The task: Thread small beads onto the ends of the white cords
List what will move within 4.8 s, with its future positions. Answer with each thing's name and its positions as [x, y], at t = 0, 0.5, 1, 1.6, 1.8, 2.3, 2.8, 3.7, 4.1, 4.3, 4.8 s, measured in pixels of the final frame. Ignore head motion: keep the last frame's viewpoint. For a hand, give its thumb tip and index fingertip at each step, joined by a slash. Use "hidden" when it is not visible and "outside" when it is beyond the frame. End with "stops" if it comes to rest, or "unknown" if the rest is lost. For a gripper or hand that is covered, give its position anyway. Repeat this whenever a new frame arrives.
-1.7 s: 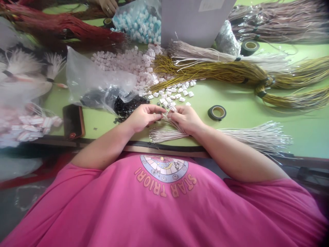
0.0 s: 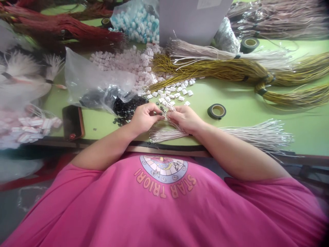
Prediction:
handful of small black beads: hidden hidden hidden hidden [131, 111] [148, 114] hidden hidden hidden hidden hidden
left hand: [166, 117]/[160, 114] [166, 118]/[161, 114] [166, 119]/[163, 117] [151, 109]/[155, 100] [139, 104]/[140, 93] [146, 109]/[151, 105] [159, 116]/[162, 113] [163, 115]/[161, 111] [164, 117]/[164, 113] [165, 117]/[165, 114] [154, 114]/[155, 109]
right hand: [167, 115]/[172, 120] [167, 115]/[171, 120] [166, 115]/[170, 121] [168, 114]/[167, 111] [169, 115]/[168, 112] [168, 117]/[166, 116] [166, 115]/[167, 118] [166, 115]/[170, 120] [166, 115]/[169, 121] [164, 114]/[164, 120] [168, 114]/[168, 114]

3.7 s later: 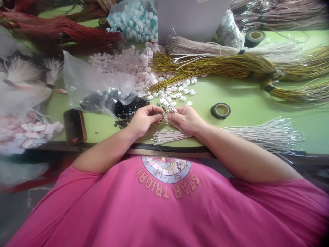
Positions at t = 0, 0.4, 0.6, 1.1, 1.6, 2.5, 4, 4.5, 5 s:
left hand: [164, 117]/[163, 112] [165, 119]/[165, 115] [166, 119]/[167, 116] [156, 116]/[156, 111] [160, 113]/[162, 111] [161, 116]/[160, 112] [163, 112]/[163, 111] [164, 117]/[163, 115] [164, 117]/[161, 112]

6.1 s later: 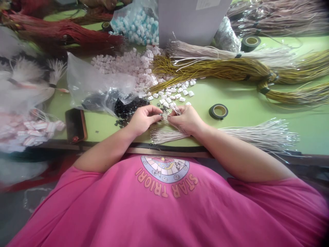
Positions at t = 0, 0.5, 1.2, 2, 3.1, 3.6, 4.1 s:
left hand: [163, 117]/[162, 113] [165, 120]/[164, 117] [164, 120]/[164, 117] [155, 118]/[158, 113] [160, 110]/[160, 112] [163, 115]/[164, 114] [165, 116]/[165, 115]
right hand: [171, 119]/[171, 121] [169, 120]/[169, 122] [170, 120]/[167, 121] [169, 119]/[167, 115] [168, 120]/[168, 118] [169, 120]/[169, 120] [168, 120]/[169, 122]

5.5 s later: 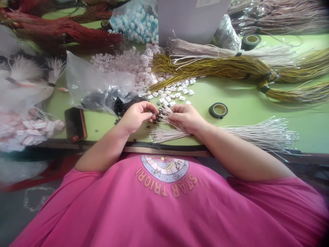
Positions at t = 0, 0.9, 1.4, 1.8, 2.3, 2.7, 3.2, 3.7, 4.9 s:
left hand: [155, 115]/[156, 112] [160, 118]/[161, 108] [160, 116]/[162, 113] [162, 118]/[164, 114] [161, 118]/[163, 115] [153, 105]/[153, 110] [153, 123]/[159, 115] [162, 116]/[162, 118] [162, 114]/[163, 114]

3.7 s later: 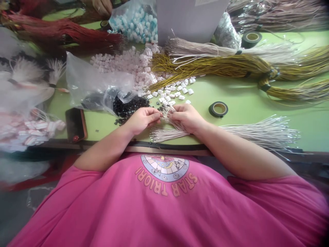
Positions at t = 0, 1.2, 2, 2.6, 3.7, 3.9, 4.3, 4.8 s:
left hand: [162, 115]/[161, 117] [161, 114]/[162, 113] [165, 118]/[166, 116] [152, 114]/[157, 107] [166, 119]/[162, 115] [167, 118]/[163, 115] [167, 120]/[166, 115] [168, 121]/[167, 116]

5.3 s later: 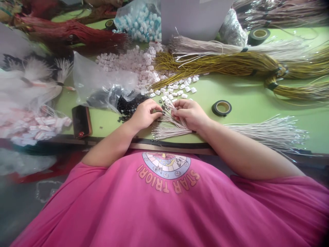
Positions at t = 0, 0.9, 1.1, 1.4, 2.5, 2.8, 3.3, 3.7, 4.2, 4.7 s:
left hand: [163, 114]/[162, 111] [162, 114]/[163, 111] [163, 114]/[164, 111] [164, 115]/[164, 111] [165, 116]/[167, 113] [156, 113]/[159, 109] [152, 118]/[154, 118] [166, 112]/[166, 109] stops
right hand: [172, 114]/[172, 110] [170, 114]/[171, 114] [170, 115]/[170, 114] [171, 115]/[170, 115] [169, 116]/[169, 117] [171, 110]/[172, 110] [171, 111]/[176, 114] [170, 112]/[169, 114] [171, 114]/[172, 116] [171, 115]/[168, 114]

